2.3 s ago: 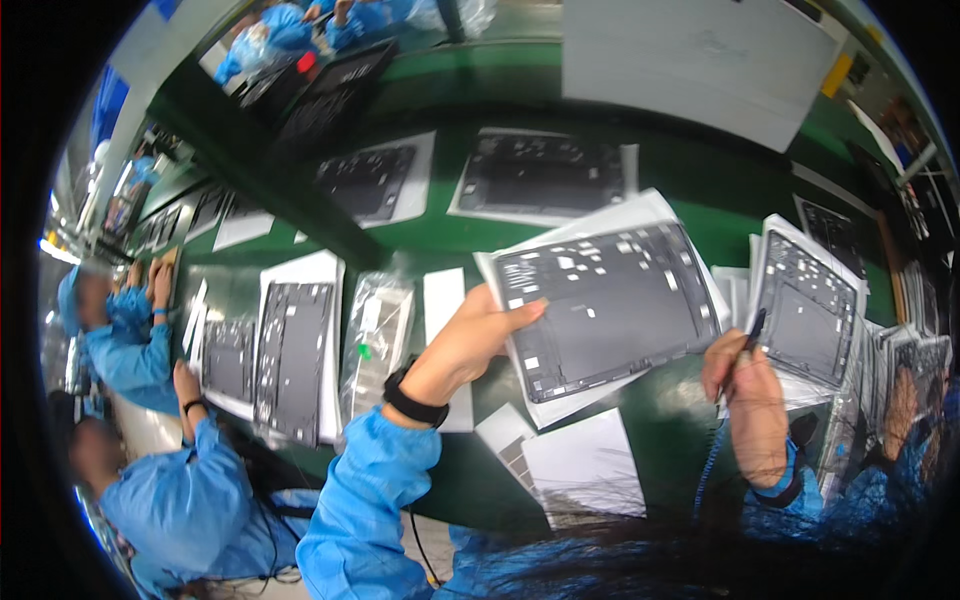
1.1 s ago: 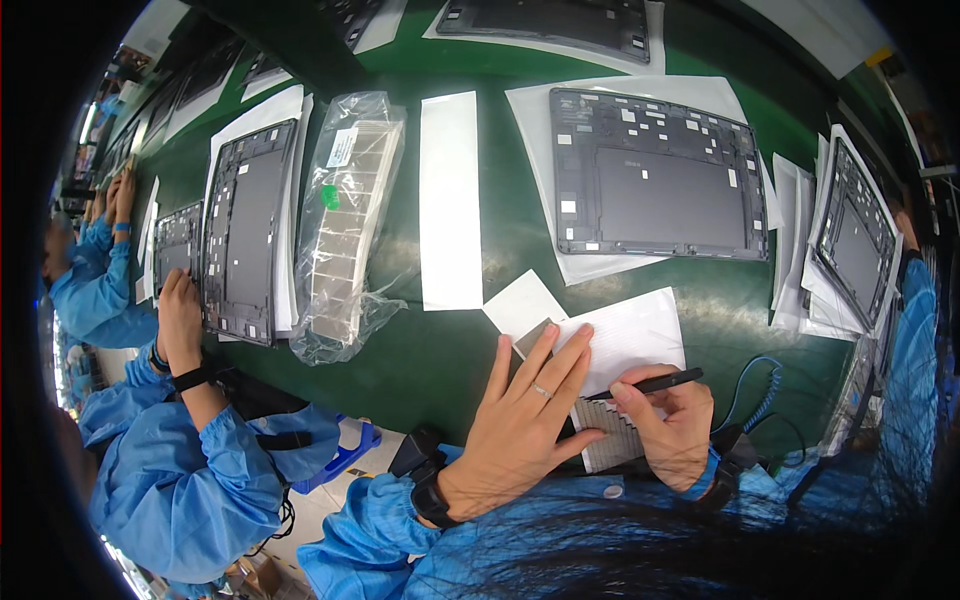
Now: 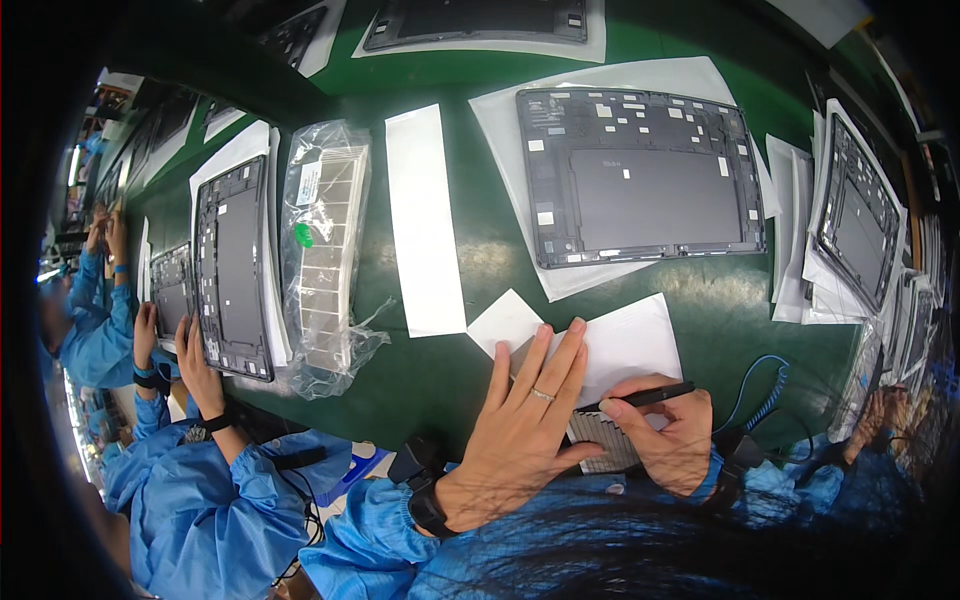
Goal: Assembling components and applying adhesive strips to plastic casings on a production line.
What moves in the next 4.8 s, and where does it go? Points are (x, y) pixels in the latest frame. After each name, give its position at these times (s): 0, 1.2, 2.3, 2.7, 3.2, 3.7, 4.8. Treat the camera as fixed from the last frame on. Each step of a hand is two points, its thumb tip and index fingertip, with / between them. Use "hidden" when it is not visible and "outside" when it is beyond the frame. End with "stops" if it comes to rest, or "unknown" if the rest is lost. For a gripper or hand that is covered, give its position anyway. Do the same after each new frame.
black tweezers: (639, 397) (645, 124) (650, 133) (648, 136) (561, 295) (510, 295) (765, 184)
dark tablet casing on white foam sheet: (645, 177) (645, 177) (645, 177) (645, 177) (645, 177) (645, 177) (621, 194)
right hand: (606, 410)/(612, 395) (608, 118)/(607, 123) (616, 128)/(621, 130) (611, 130)/(618, 135) (548, 332)/(544, 310) (524, 339)/(522, 315) (748, 166)/(744, 170)

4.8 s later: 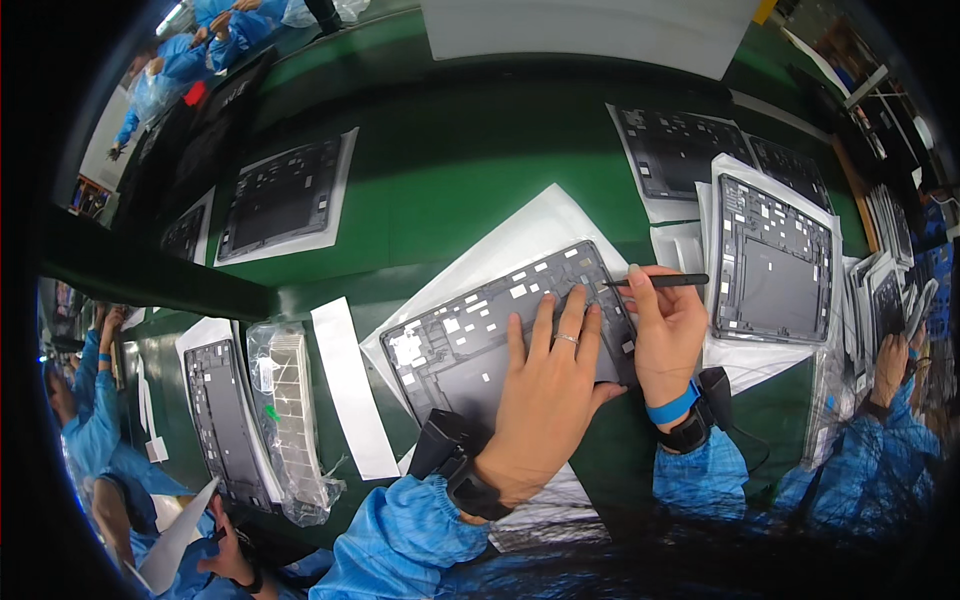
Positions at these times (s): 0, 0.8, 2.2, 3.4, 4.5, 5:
black tweezers: (660, 280) (657, 284) hidden (690, 390) (567, 507) (544, 232)
dark tablet casing on white foam sheet: (507, 345) (506, 345) (425, 220) (329, 194) stops
dark tablet casing on white foam sheet: (678, 151) (678, 151) (641, 144) (539, 309) (527, 315) (527, 315)
left hand: (614, 387)/(591, 311) (614, 386)/(590, 313) (516, 263)/(525, 220) (441, 322)/(461, 312) (528, 550)/(490, 479) (546, 366)/(489, 294)
right hand: (636, 271)/(638, 272) (630, 277)/(632, 275) (576, 173)/(591, 173) (685, 386)/(659, 390) (545, 513)/(544, 504) (515, 231)/(523, 233)

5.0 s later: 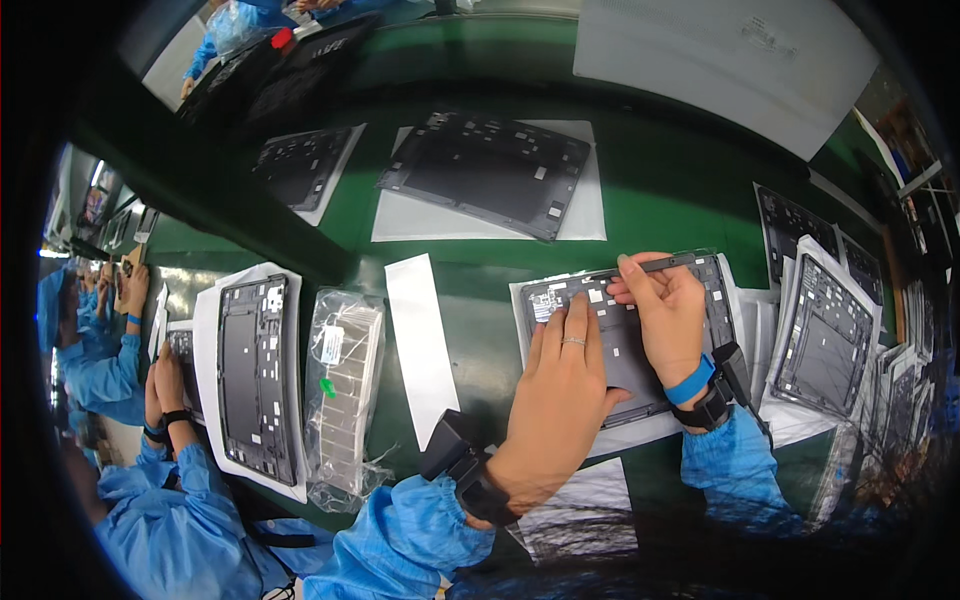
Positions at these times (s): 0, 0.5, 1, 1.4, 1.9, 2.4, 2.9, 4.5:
black tweezers: (648, 267) (645, 268) (642, 267) (718, 286) (576, 489) (504, 431) (545, 422) (720, 344)
dark tablet casing on white foam sheet: (630, 345) (630, 345) (630, 345) (630, 345) (630, 345) (630, 345) (630, 345) (579, 363)
left hand: (621, 392)/(587, 314) (621, 387)/(586, 310) (625, 382)/(593, 297) (619, 399)/(587, 317) (530, 542)/(498, 456) (534, 512)/(492, 443) (527, 511)/(490, 434) (660, 420)/(668, 349)
right hand: (624, 260)/(625, 263) (617, 262)/(619, 265) (615, 262)/(617, 265) (694, 276)/(688, 270) (554, 505)/(554, 487) (501, 461)/(499, 442) (525, 456)/(525, 446) (701, 339)/(704, 332)

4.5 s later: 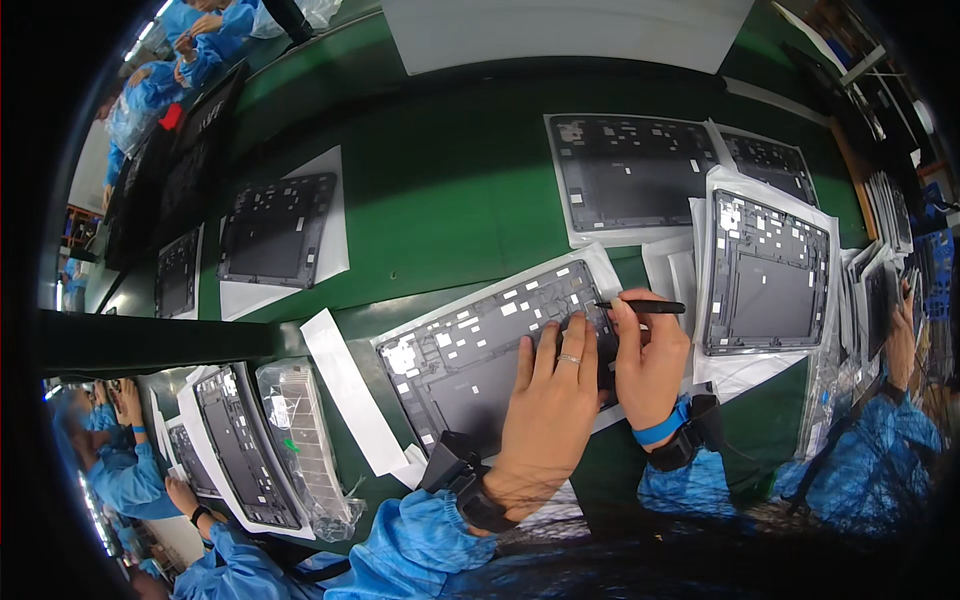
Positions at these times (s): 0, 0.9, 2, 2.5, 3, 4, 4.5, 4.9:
black tweezers: (643, 306) hidden hidden (556, 487) (550, 494) (524, 257) (497, 268) (500, 273)
dark tablet casing on white foam sheet: (498, 360) (495, 356) (455, 166) stops
dark tablet casing on white foam sheet: (633, 171) (618, 164) (518, 315) (506, 355) stops
left hand: (597, 395)/(584, 327) (595, 424)/(599, 384) (414, 314)/(405, 285) (431, 416)/(377, 364) (525, 534)/(483, 476) (538, 406)/(474, 343) (538, 399)/(472, 335) (538, 401)/(470, 333)
right hand: (620, 307)/(624, 297) (533, 199)/(555, 192) (493, 428)/(498, 417) (539, 492)/(533, 482) (527, 506)/(532, 489) (495, 274)/(502, 263) (467, 282)/(476, 274) (467, 287)/(479, 278)

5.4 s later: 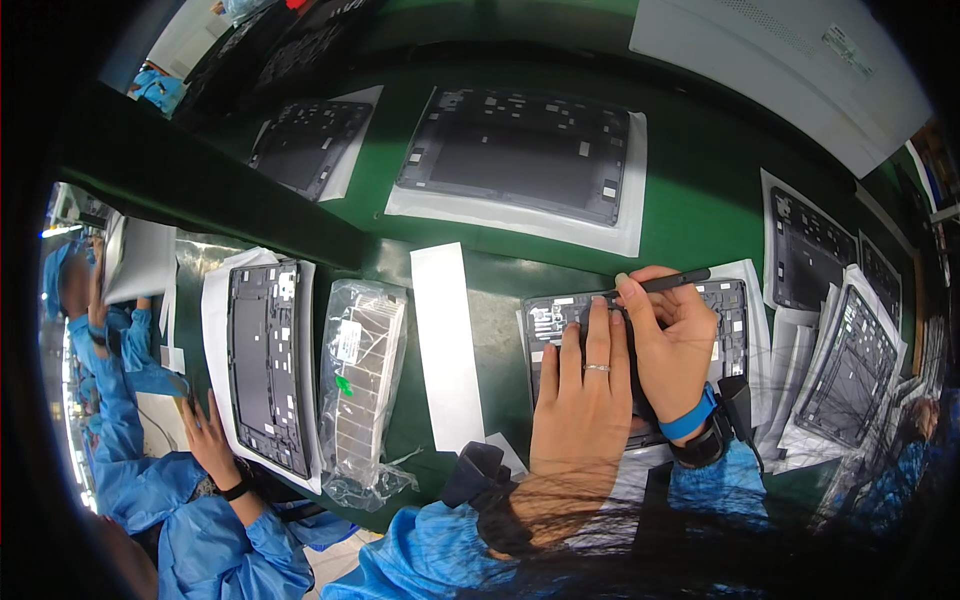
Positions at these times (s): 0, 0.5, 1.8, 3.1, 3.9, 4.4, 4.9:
black tweezers: (660, 283) (637, 357) (557, 423) (767, 348) (697, 242) (645, 184) (590, 296)
dark tablet casing on white foam sheet: (636, 364) (636, 364) (636, 364) (632, 361) (630, 360) (617, 358) (624, 170)
dark tablet casing on white foam sheet: (809, 247) (809, 247) (809, 247) (809, 247) (809, 247) (749, 212) (733, 339)
left hand: (633, 414)/(607, 315) (568, 487)/(525, 400) (547, 507)/(495, 433) (699, 417)/(714, 345) (722, 414)/(740, 347) (653, 435)/(684, 403) (647, 263)/(662, 240)
right hand: (625, 284)/(632, 280) (592, 374)/(588, 352) (542, 456)/(541, 442) (750, 335)/(754, 333) (803, 305)/(797, 287) (662, 206)/(675, 208) (674, 451)/(706, 447)

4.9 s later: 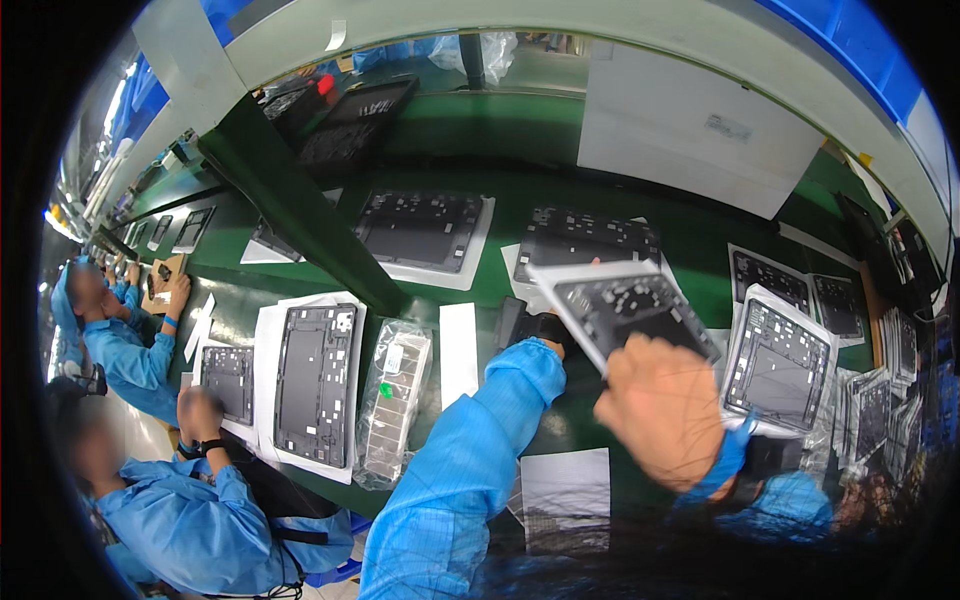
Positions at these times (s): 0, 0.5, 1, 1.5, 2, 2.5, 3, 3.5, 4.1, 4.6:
black tweezers: (565, 333) (517, 419) (618, 456) (593, 503) (601, 500) (635, 318) (626, 322) (626, 323) (628, 321) (593, 375)
dark tablet casing on white foam sheet: (590, 249) (575, 247) (543, 255) stops
dark tablet casing on white foam sheet: (636, 321) (611, 377) stops
left hand: (610, 317)/(622, 299) (502, 294)/(516, 289) (534, 508)/(526, 458) (556, 534)/(547, 473) (554, 539)/(546, 476) (605, 409)/(587, 355) (606, 409)/(584, 355) (607, 410)/(587, 354) (612, 405)/(591, 345) (519, 493)/(508, 448)
right hand: (613, 392)/(632, 386) (529, 428)/(544, 424) (597, 462)/(592, 455) (574, 507)/(575, 498) (585, 498)/(583, 497) (617, 306)/(616, 314) (609, 314)/(608, 321) (609, 315)/(607, 322) (613, 313)/(613, 318) (569, 398)/(569, 376)

